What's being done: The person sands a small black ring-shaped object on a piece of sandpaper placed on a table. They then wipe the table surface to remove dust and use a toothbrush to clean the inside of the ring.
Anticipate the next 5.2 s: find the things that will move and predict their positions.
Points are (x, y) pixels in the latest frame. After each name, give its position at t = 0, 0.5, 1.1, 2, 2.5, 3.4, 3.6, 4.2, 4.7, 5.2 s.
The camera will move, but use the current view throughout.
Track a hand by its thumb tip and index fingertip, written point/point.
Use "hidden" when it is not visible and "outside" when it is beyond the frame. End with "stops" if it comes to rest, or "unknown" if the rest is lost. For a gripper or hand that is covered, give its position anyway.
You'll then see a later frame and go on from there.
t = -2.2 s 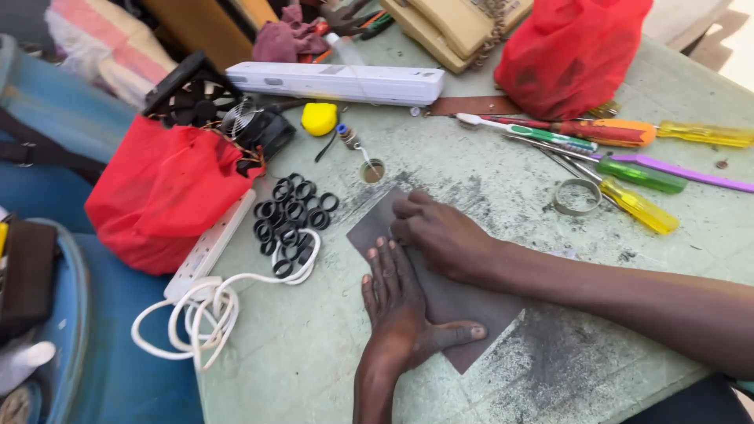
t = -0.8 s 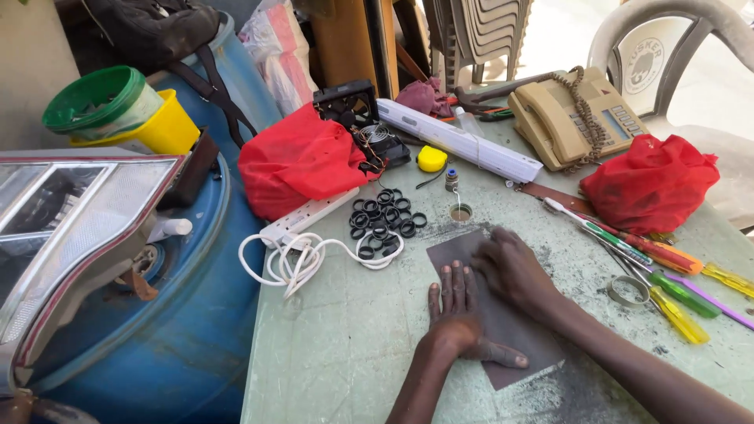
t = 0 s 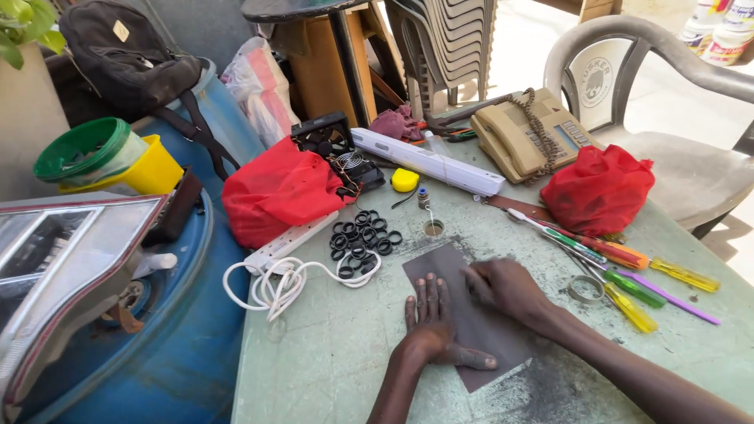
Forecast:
left hand: (494, 369)/(439, 281) (492, 368)/(438, 281) (497, 364)/(442, 282) (496, 372)/(441, 278) (495, 369)/(439, 280) (470, 348)/(443, 280) (499, 360)/(443, 283) (510, 373)/(446, 285) (510, 372)/(444, 286) (504, 375)/(444, 286)
right hand: (461, 272)/(485, 293) (478, 328)/(478, 322) (454, 291)/(460, 290) (484, 341)/(497, 345) (508, 356)/(498, 347) (456, 272)/(453, 267) (456, 272)/(452, 266) (448, 272)/(448, 278) (438, 258)/(443, 261) (483, 313)/(486, 316)

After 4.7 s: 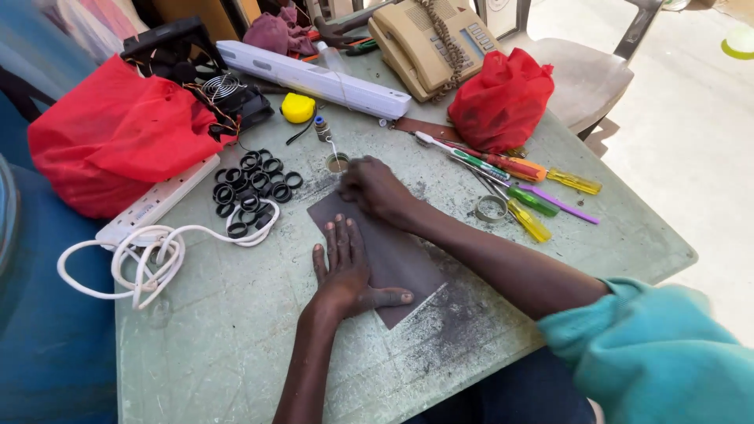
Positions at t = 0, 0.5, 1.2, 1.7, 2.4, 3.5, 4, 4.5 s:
small black ring: hidden hidden (392, 236) (396, 286) hidden hidden hidden hidden
left hand: (420, 300)/(351, 224) (415, 303)/(352, 223) (418, 295)/(356, 218) (415, 292)/(356, 215) (413, 294)/(354, 217) (418, 289)/(354, 216) (417, 288)/(353, 216) (411, 284)/(352, 216)
right hand: (342, 195)/(347, 197) (390, 247)/(394, 250) (393, 221)/(382, 217) (400, 266)/(386, 258) (390, 267)/(376, 261) (362, 212)/(367, 207) (409, 277)/(418, 281) (399, 260)/(401, 262)

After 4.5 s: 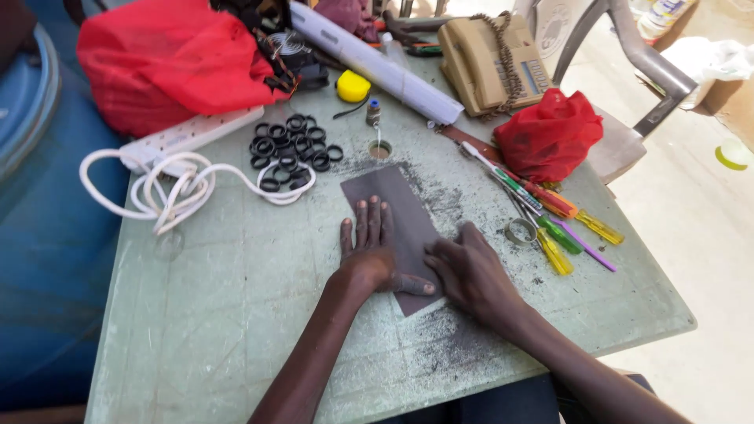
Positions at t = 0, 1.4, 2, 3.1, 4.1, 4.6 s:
right hand: (430, 259)/(427, 261) (438, 256)/(421, 249) (411, 224)/(413, 219) (435, 275)/(449, 287) (394, 209)/(406, 219) (434, 272)/(443, 284)

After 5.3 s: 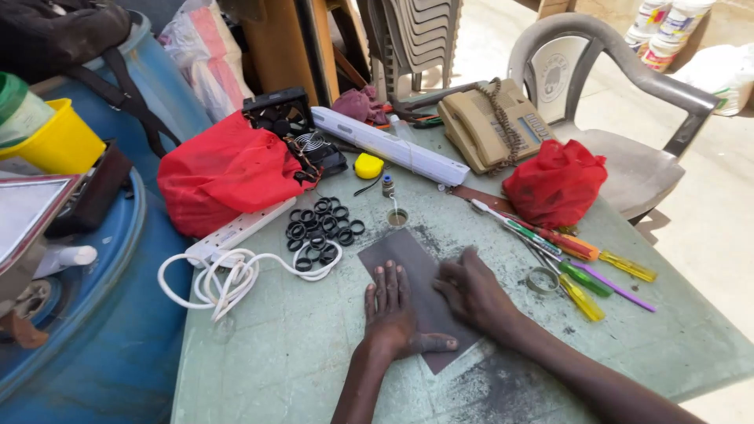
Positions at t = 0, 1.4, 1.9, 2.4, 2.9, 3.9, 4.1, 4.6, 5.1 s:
small black ring: hidden hidden hidden hidden hidden hidden hidden (413, 247) (458, 292)
left hand: (457, 345)/(396, 266) (439, 337)/(401, 269) (454, 349)/(401, 269) (454, 349)/(404, 279) (460, 353)/(411, 276) (435, 323)/(410, 269) (462, 362)/(409, 272) (469, 352)/(414, 272) (471, 354)/(415, 272)
right hand: (432, 283)/(441, 289) (434, 331)/(423, 284) (398, 286)/(394, 245) (369, 245)/(370, 212) (401, 274)/(397, 237) (436, 324)/(431, 276) (417, 300)/(408, 257) (453, 250)/(443, 228) (445, 263)/(450, 264)

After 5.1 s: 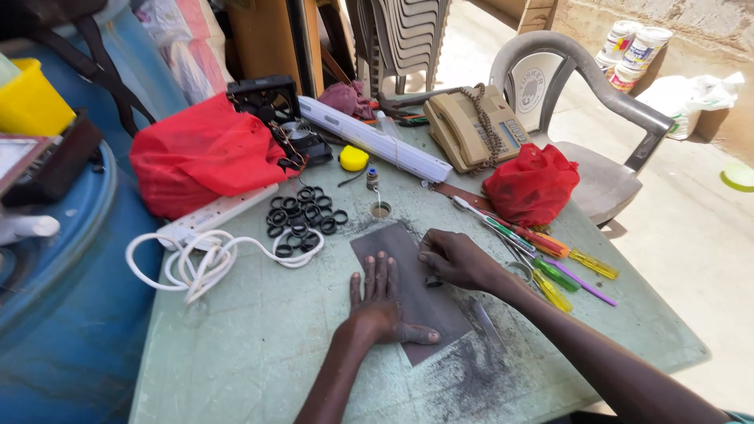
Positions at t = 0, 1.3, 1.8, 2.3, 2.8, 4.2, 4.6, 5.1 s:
small black ring: (432, 280) hidden hidden hidden (461, 270) (409, 265) (439, 259) (480, 269)
flat metal blade: (485, 322) (485, 322) (485, 322) (485, 322) (485, 322) (484, 250) (475, 260) (474, 275)
left hand: (443, 339)/(392, 262) (444, 340)/(393, 263) (446, 343)/(393, 265) (437, 332)/(393, 262) (464, 301)/(454, 244) (401, 252)/(416, 247) (438, 262)/(439, 249) (479, 289)/(480, 254)
right hand: (421, 252)/(426, 255) (450, 310)/(446, 304) (389, 236)/(394, 238) (377, 226)/(385, 228) (459, 262)/(452, 273) (489, 253)/(492, 264) (482, 261)/(479, 267) (476, 281)/(473, 292)

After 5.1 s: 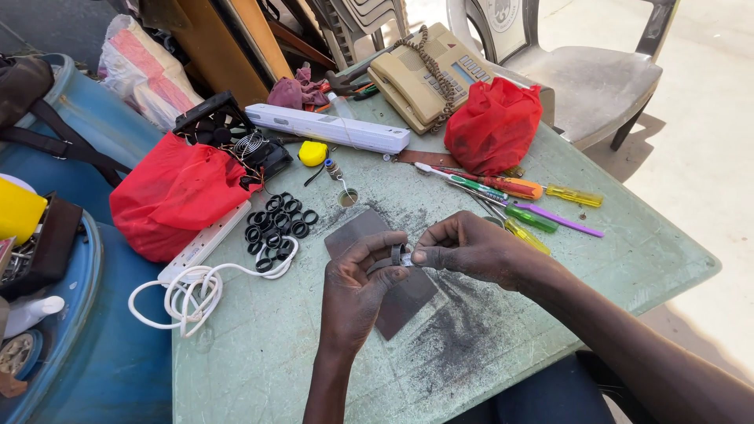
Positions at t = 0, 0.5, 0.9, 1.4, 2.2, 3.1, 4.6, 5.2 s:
small black ring: (397, 254) (400, 254) (396, 259) (379, 263) (384, 251) (385, 250) (366, 255) (380, 257)
flat metal blade: (411, 254) (409, 256) (408, 258) (424, 233) (405, 229) (422, 245) stops
left hand: (409, 270)/(405, 236) (389, 247)/(409, 247) (380, 243)/(403, 249) (346, 243)/(395, 267) (370, 242)/(383, 238) (379, 246)/(389, 237) (388, 256)/(376, 224) (398, 259)/(382, 229)
right hand: (410, 261)/(415, 270) (409, 244)/(417, 249) (409, 257)/(415, 265) (403, 246)/(406, 238) (405, 235)/(393, 230) (404, 252)/(419, 266) (409, 244)/(417, 257) (402, 244)/(407, 257)

